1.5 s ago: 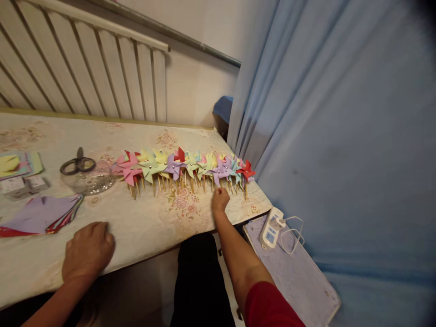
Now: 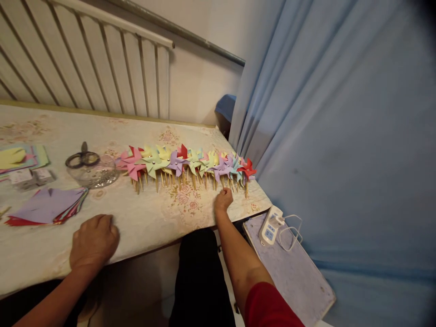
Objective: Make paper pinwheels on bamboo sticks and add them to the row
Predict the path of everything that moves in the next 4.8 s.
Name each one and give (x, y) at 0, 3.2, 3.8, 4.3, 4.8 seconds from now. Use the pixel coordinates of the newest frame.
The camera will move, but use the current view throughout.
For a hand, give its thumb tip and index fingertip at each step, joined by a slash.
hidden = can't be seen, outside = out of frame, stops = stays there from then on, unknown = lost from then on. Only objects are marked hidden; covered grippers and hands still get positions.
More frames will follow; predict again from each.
purple pre-cut paper square: (49, 204) (30, 216) (30, 216) (37, 206) (36, 206)
right hand: (224, 192)/(221, 189) (67, 222)/(52, 214) (63, 215)/(56, 216) (70, 201)/(70, 208) (72, 201)/(71, 207)

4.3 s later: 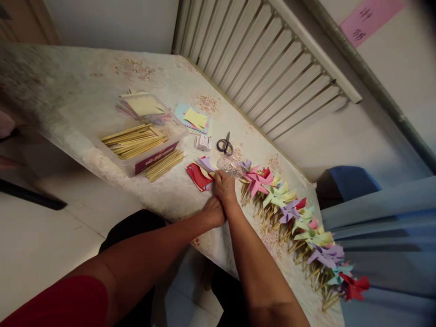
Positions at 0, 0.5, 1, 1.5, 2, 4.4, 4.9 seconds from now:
purple pre-cut paper square: (207, 165) (206, 165) (206, 165) (203, 169) (202, 169) (234, 166) (255, 196)
left hand: (228, 207)/(232, 203) (229, 208)/(232, 204) (229, 208)/(232, 203) (227, 206)/(230, 202) (226, 206)/(228, 200) (230, 207)/(232, 206) (223, 198)/(229, 198)
right hand: (216, 173)/(211, 176) (217, 174)/(212, 177) (215, 176)/(212, 180) (210, 180)/(207, 174) (209, 180)/(204, 176) (237, 175)/(231, 181) (255, 212)/(248, 207)

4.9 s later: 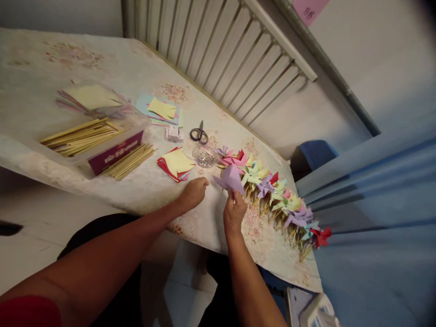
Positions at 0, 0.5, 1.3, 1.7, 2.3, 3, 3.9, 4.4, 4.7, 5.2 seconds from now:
purple pre-cut paper square: (230, 179) (208, 213) (207, 210) (209, 211) (212, 211) (212, 211) (209, 212) stops
left hand: (202, 186)/(207, 186) (202, 184)/(207, 185) (198, 190)/(201, 191) (190, 196)/(193, 197) (218, 213)/(220, 201) (206, 211)/(210, 198) stops
right hand: (232, 193)/(226, 190) (225, 222)/(220, 206) (187, 216)/(199, 195) unknown

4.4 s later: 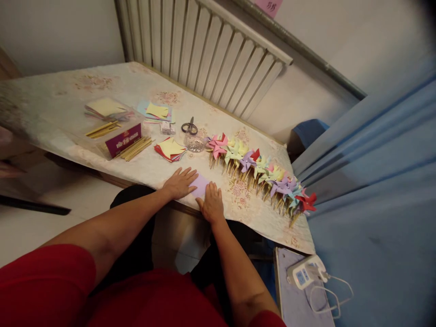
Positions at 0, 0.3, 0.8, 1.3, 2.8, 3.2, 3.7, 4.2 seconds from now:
right hand: (197, 197)/(207, 185) (205, 201)/(214, 189) (188, 195)/(197, 181) (196, 199)/(207, 185) (190, 209)/(198, 192) (189, 209)/(197, 191) (189, 208)/(195, 192) (196, 205)/(195, 195)

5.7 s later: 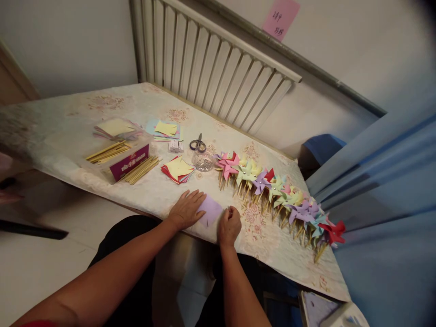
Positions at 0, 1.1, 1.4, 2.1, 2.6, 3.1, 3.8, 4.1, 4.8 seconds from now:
purple pre-cut paper square: (209, 210) (213, 191) (221, 187) (216, 183) (222, 184) (220, 179) (221, 180) (228, 181) (225, 180)
left hand: (204, 211)/(207, 197) (211, 186)/(209, 177) (217, 181)/(217, 177) (212, 175)/(213, 178) (214, 184)/(210, 186) (212, 180)/(207, 183) (214, 180)/(211, 183) (214, 182)/(213, 176) (212, 186)/(218, 185)
right hand: (229, 210)/(229, 207) (230, 207)/(228, 205) (236, 199)/(226, 198) (219, 183)/(219, 182) (227, 183)/(226, 183) (226, 183)/(225, 181) (222, 183)/(225, 179) (227, 183)/(232, 178) (226, 183)/(227, 178)

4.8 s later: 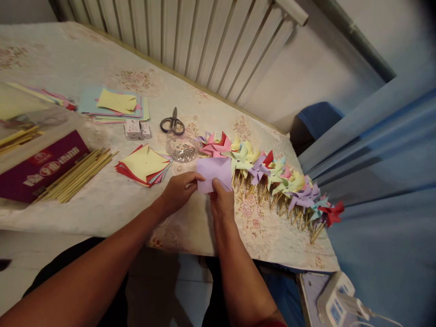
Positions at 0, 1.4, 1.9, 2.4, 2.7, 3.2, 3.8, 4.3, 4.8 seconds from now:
purple pre-cut paper square: (214, 174) (207, 176) (207, 177) (209, 177) (210, 176) (205, 179) (202, 181) (204, 185) (199, 181)
left hand: (197, 185)/(204, 182) (200, 180)/(195, 183) (199, 180)/(195, 184) (202, 181)/(195, 173) (207, 183)/(201, 175) (204, 181)/(202, 178) (201, 184)/(203, 180) (203, 187)/(206, 183) (199, 183)/(201, 179)

